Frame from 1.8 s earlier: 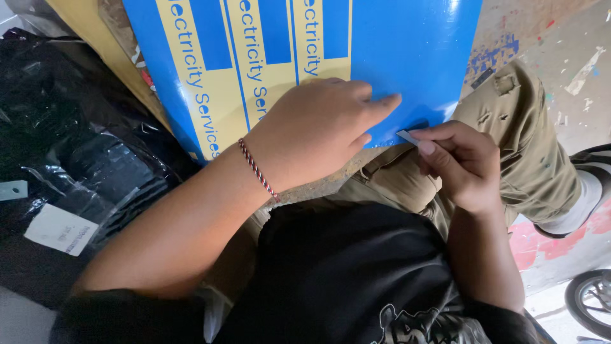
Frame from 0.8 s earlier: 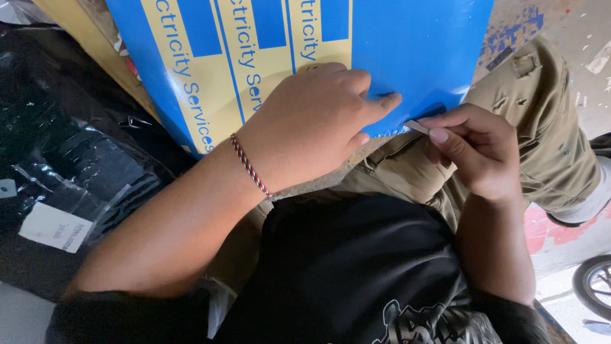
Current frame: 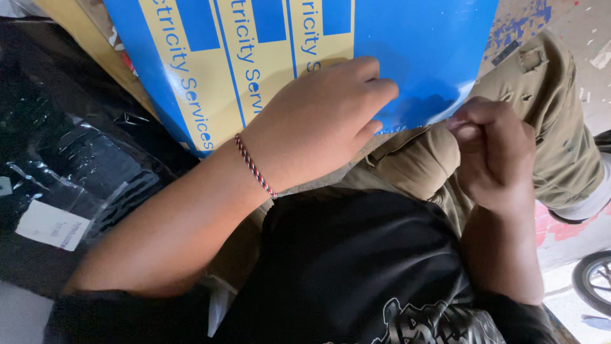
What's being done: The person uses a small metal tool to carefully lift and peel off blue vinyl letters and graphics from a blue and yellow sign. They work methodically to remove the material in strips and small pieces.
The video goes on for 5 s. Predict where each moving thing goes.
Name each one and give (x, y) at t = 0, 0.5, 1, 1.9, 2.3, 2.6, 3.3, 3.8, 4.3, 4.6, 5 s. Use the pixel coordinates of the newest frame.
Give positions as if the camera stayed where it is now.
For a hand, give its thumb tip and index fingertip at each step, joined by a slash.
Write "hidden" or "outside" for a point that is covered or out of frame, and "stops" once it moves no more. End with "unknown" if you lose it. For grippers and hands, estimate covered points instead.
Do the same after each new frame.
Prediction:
small metal blade: (456, 124) (400, 142) (407, 134) (423, 118) (461, 94) (497, 71) outside hidden hidden hidden hidden
wide blue vinyl strip with white back: hidden (383, 126) (378, 139) (384, 121) (413, 109) (426, 79) (472, 21) outside outside hidden outside
left hand: (379, 125)/(381, 101) (361, 134)/(362, 113) (353, 126)/(352, 120) (354, 138)/(351, 129) (362, 161)/(375, 135) (365, 172)/(376, 151) (345, 158)/(363, 105) (362, 159)/(389, 88) (346, 128)/(343, 93) (347, 121)/(351, 76) (355, 130)/(368, 53)
right hand: (458, 124)/(458, 123) (393, 127)/(390, 118) (395, 135)/(384, 129) (407, 113)/(414, 119) (455, 98)/(456, 110) (489, 43)/(489, 55) (571, 1)/(562, 20) outside unknown

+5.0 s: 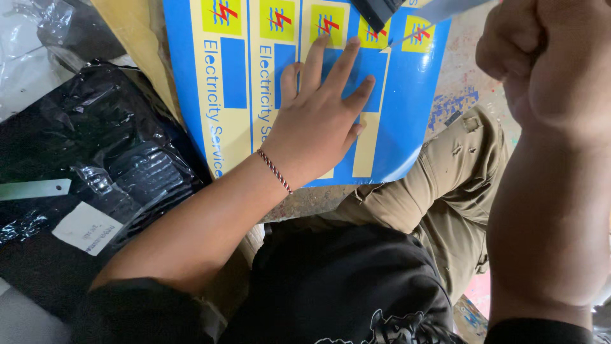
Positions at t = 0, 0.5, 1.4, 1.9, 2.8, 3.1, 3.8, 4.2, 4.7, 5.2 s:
small metal blade: hidden hidden hidden hidden hidden (465, 67) (429, 42) (413, 45) (412, 45) (408, 49)
wide blue vinyl strip with white back: (449, 7) (483, 27) (540, 61) (530, 58) (517, 54) stops
left hand: (356, 127)/(365, 83) (355, 131)/(361, 85) (366, 102)/(371, 74) (389, 103)/(400, 81) (384, 109)/(392, 91) (379, 102)/(390, 73) (369, 109)/(384, 67) (367, 112)/(384, 67) (365, 115)/(382, 69) unknown
right hand: outside/(535, 53) outside/(527, 20) outside/(608, 118) outside (549, 84)/(535, 79) (443, 67)/(461, 44) (444, 46)/(438, 37) (428, 49)/(421, 47) (429, 48)/(421, 48) (424, 62)/(418, 52)

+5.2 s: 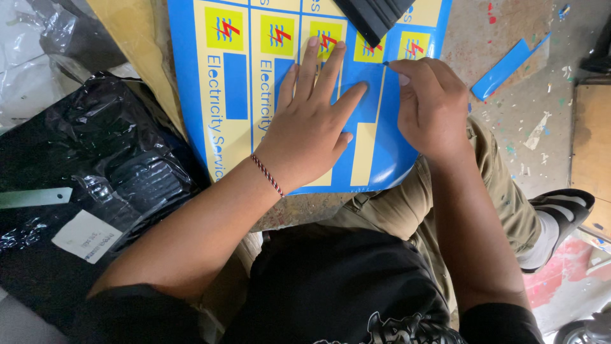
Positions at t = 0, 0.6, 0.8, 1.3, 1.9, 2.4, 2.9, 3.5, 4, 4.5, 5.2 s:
small metal blade: (390, 65) (391, 71) (401, 69) (422, 79) (423, 62) outside hidden hidden (544, 11) hidden hidden
black plastic squeegee: (372, 16) (372, 16) (372, 16) (372, 16) (372, 16) outside outside outside outside outside outside
right hand: (406, 79)/(400, 69) (410, 86)/(399, 72) (422, 74)/(411, 65) (414, 68)/(405, 61) (408, 61)/(415, 60) outside (404, 3)/outside outside (522, 2)/(523, 20) (379, 35)/outside (387, 44)/(375, 9)

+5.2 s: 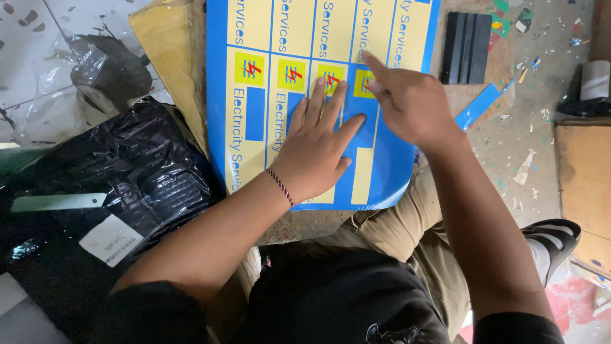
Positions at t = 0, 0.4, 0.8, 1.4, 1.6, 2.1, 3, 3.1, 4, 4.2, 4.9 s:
small metal blade: hidden hidden (379, 97) (381, 95) (377, 96) (389, 121) (385, 121) (393, 112) (385, 79) (402, 74) (388, 79)
right hand: (381, 81)/(372, 54) (383, 101)/(396, 78) (386, 96)/(395, 78) (390, 98)/(391, 85) (386, 101)/(384, 92) (389, 108)/(389, 102) (389, 101)/(393, 103) (395, 100)/(398, 97) (384, 84)/(391, 71) (391, 69)/(396, 69) (373, 76)/(373, 86)

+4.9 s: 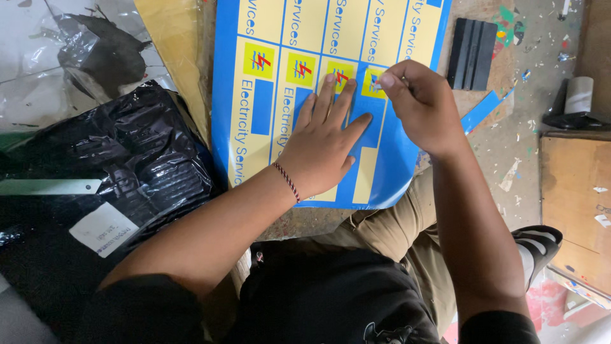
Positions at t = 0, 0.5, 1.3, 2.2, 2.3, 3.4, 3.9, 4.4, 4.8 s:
small metal blade: (401, 83) hidden hidden (487, 143) (546, 142) (466, 162) (441, 139) (412, 112) (387, 111)
thin blue vinyl strip: (377, 84) (395, 112) (372, 134) (431, 123) (482, 107) (487, 111) stops
left hand: (351, 160)/(367, 118) (351, 158)/(369, 118) (351, 156)/(363, 111) (350, 142)/(358, 111) (350, 146)/(354, 116) (352, 156)/(366, 107) (351, 156)/(368, 104) (364, 137)/(370, 104) (364, 133)/(372, 108)
right hand: (386, 79)/(384, 89) (410, 108)/(403, 118) (387, 152)/(384, 156) (470, 123)/(454, 130) (519, 117)/(499, 128) (464, 140)/(471, 127) (446, 115)/(440, 101) (398, 104)/(399, 92) (387, 119)/(393, 101)

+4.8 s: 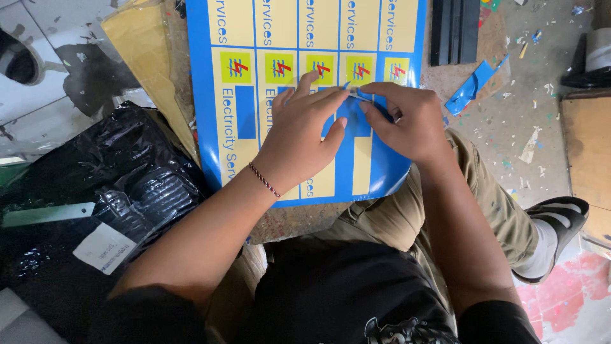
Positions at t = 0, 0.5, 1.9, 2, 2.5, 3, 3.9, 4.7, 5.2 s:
small metal blade: (365, 98) (378, 134) (391, 71) (391, 72) (401, 77) (418, 85) (367, 76) (359, 80) (358, 83)
small curled blue vinyl piece: (349, 89) (348, 95) (343, 92) (342, 92) (350, 97) (352, 88) (337, 86) stops
left hand: (342, 126)/(347, 98) (339, 121)/(349, 86) (339, 137)/(358, 92) (340, 135)/(356, 86) (356, 108)/(366, 82) (381, 111)/(382, 106) (347, 116)/(357, 94) (345, 121)/(354, 98) (344, 119)/(354, 98)
right hand: (367, 106)/(370, 87) (362, 108)/(363, 98) (408, 66)/(391, 81) (408, 68)/(391, 82) (416, 70)/(399, 83) (426, 76)/(415, 83) (374, 77)/(381, 72) (365, 79)/(372, 75) (364, 83)/(371, 78)

